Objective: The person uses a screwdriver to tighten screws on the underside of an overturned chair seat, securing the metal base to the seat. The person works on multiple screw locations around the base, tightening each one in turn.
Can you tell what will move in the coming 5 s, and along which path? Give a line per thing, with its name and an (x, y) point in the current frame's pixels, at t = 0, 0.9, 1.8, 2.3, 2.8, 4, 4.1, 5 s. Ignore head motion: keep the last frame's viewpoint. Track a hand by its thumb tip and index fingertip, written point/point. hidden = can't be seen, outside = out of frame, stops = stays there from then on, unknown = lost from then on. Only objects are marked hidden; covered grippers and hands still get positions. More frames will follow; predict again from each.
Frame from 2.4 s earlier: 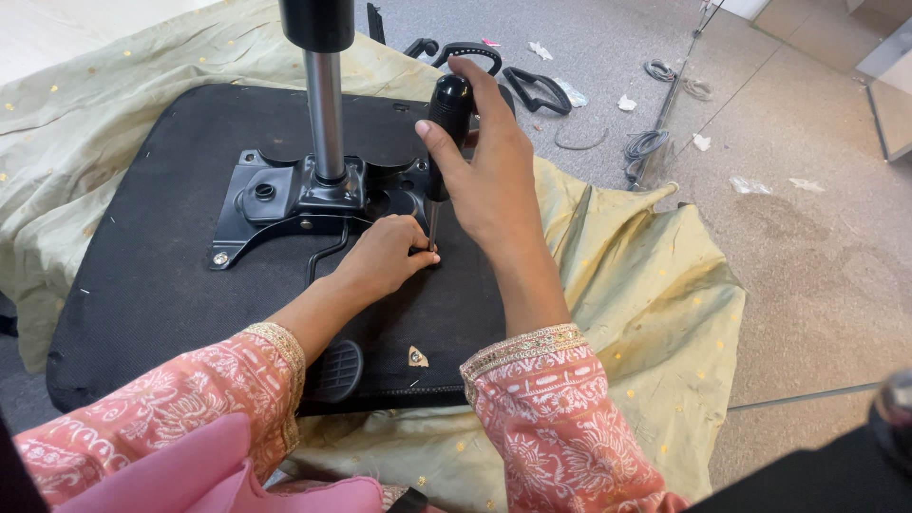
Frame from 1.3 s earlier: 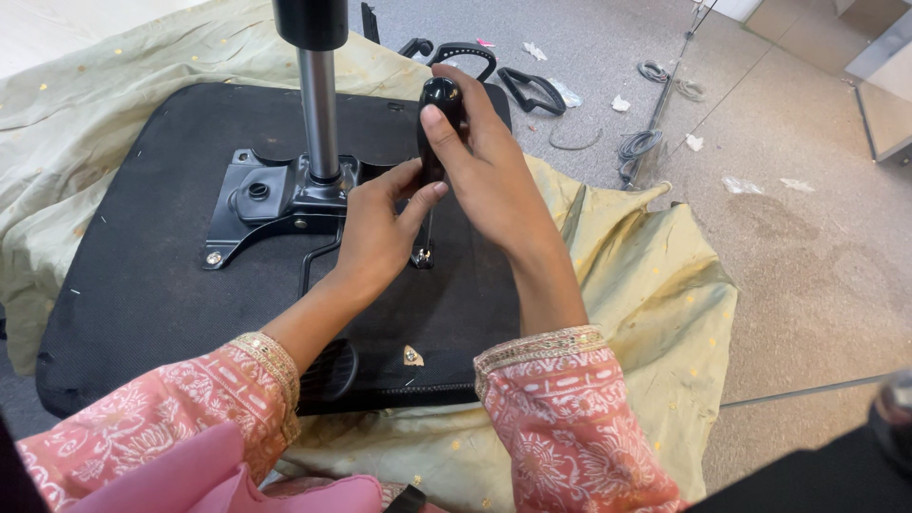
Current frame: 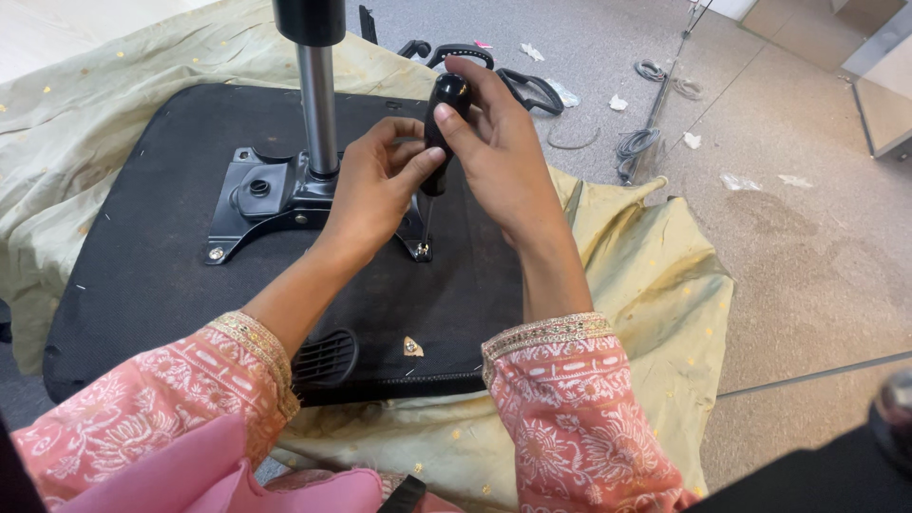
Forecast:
black-handled screwdriver: (437, 158) (441, 162) (443, 164) (445, 168) (448, 164) (451, 170) (461, 172) (481, 161)
left hand: (440, 152)/(434, 137) (444, 165)/(446, 130) (446, 168)/(445, 149) (451, 184)/(448, 154) (447, 179)/(446, 137) (429, 182)/(434, 158) (422, 213)/(428, 200) (427, 252)/(423, 243)
right hand: (437, 107)/(444, 61) (432, 123)/(458, 82) (415, 128)/(471, 96) (424, 141)/(468, 108) (437, 137)/(470, 96) (423, 147)/(468, 113) (426, 140)/(496, 112) (443, 118)/(522, 98)

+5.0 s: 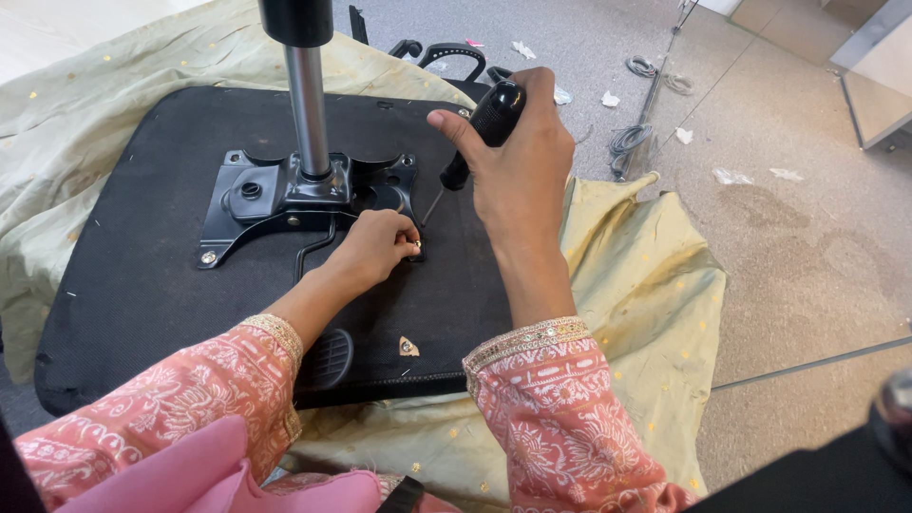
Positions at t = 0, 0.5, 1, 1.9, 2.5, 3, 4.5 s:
black-handled screwdriver: (467, 157) (453, 167) (439, 163) (431, 154) stops
right hand: (427, 113)/(507, 92) (409, 132)/(485, 110) (439, 119)/(459, 86) (400, 102)/(438, 39) (401, 115)/(437, 70) (408, 127)/(417, 42) (412, 107)/(450, 15)

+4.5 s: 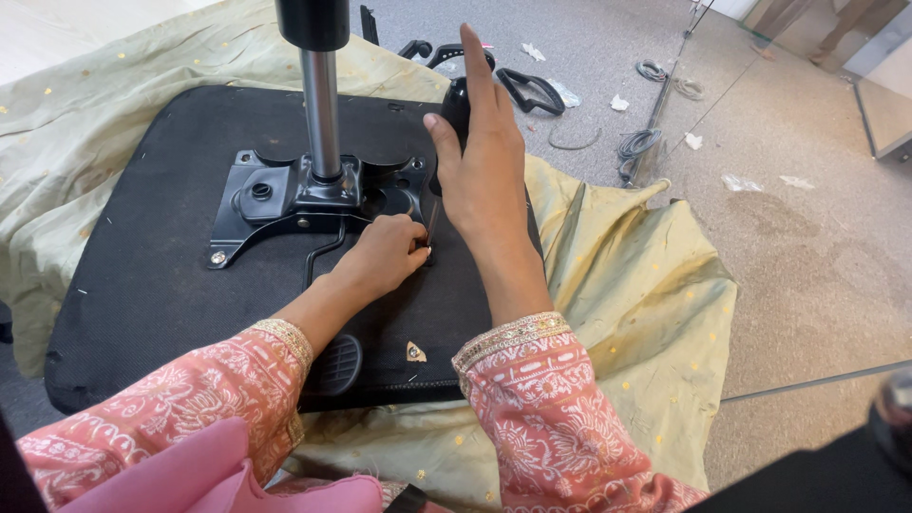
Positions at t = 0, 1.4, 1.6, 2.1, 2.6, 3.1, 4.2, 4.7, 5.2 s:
right hand: (427, 117)/(468, 26) (406, 110)/(459, 84) (414, 116)/(449, 64) (422, 124)/(442, 75) (425, 107)/(445, 73) (413, 126)/(458, 87) (420, 99)/(467, 52) (439, 135)/(439, 52) (435, 128)/(482, 72)

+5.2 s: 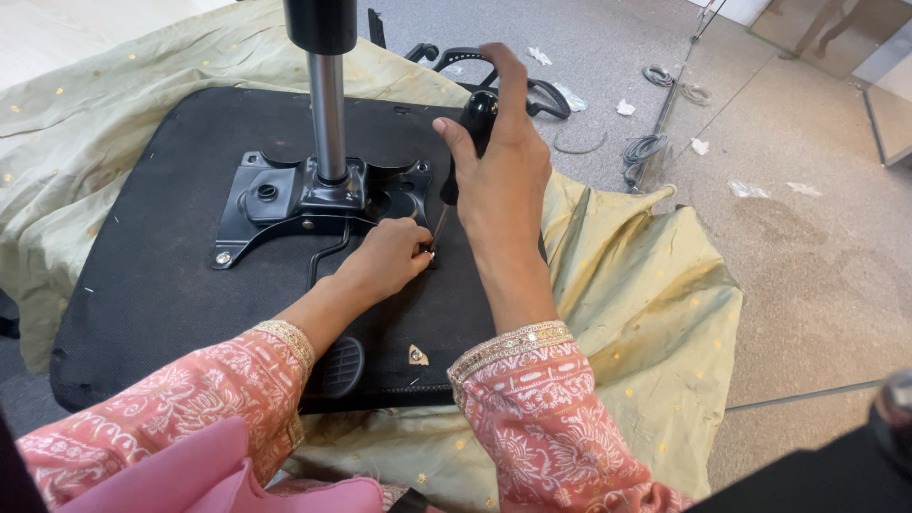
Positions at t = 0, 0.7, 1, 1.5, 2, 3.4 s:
right hand: (441, 133)/(489, 78) (421, 123)/(491, 100) (436, 130)/(463, 96) (438, 131)/(491, 107) (439, 105)/(451, 62) (428, 139)/(477, 103)

